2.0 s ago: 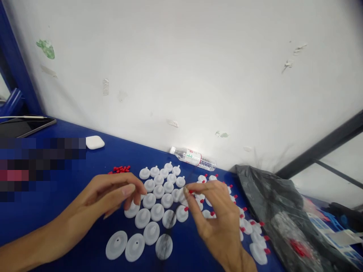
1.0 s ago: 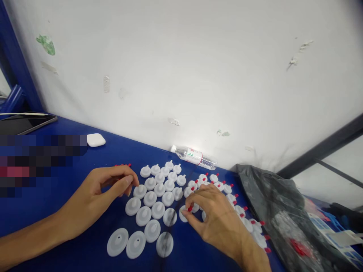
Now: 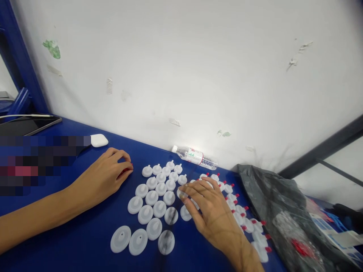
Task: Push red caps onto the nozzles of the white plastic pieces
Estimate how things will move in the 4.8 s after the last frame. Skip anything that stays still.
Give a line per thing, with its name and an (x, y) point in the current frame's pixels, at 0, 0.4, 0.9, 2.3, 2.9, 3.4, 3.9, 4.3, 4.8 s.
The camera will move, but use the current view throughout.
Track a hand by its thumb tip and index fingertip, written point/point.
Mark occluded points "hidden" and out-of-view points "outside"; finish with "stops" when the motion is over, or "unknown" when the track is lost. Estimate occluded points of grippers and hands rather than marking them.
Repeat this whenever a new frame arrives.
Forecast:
left hand: (129, 167)/(131, 173) (130, 169)/(133, 175) (132, 170)/(134, 178) (138, 233)/(151, 188) unknown

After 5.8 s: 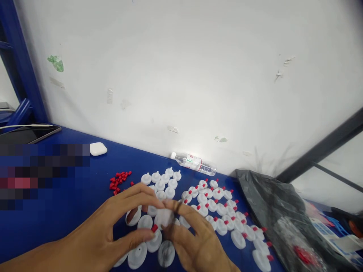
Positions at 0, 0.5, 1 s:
white plastic nozzle piece: (164, 218) (150, 239) (197, 195)
right hand: (169, 225)/(156, 223) (157, 231)/(153, 249) (196, 198)/(185, 190)

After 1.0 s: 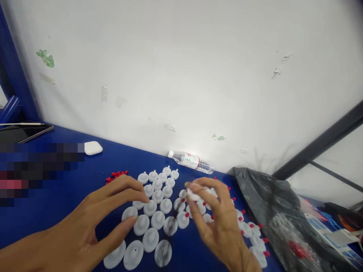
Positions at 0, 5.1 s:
left hand: (127, 210)/(143, 203) (122, 178)/(134, 187)
right hand: (194, 197)/(182, 189) (177, 209)/(174, 213)

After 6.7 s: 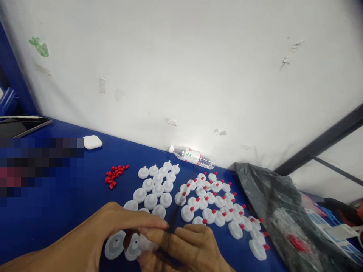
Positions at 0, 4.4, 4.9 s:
left hand: (135, 261)/(148, 212) (123, 196)/(140, 198) (119, 169)/(128, 176)

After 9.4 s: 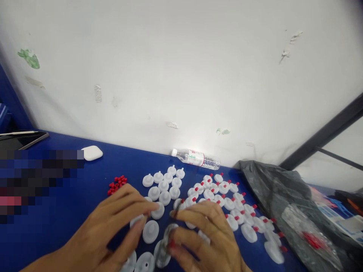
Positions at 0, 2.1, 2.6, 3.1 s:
white plastic nozzle piece: hidden (171, 233) (158, 251) (144, 271)
right hand: (166, 240)/(169, 239) (168, 236)/(162, 235) outside outside/(149, 261)

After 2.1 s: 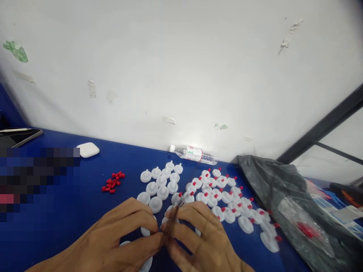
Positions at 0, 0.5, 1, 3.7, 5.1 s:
white plastic nozzle piece: (168, 227) (155, 244) (142, 263) hidden hidden
right hand: (166, 230)/(160, 228) (161, 269)/(160, 267) (151, 267)/(147, 254) (152, 251)/(152, 240) (174, 190)/(166, 181)

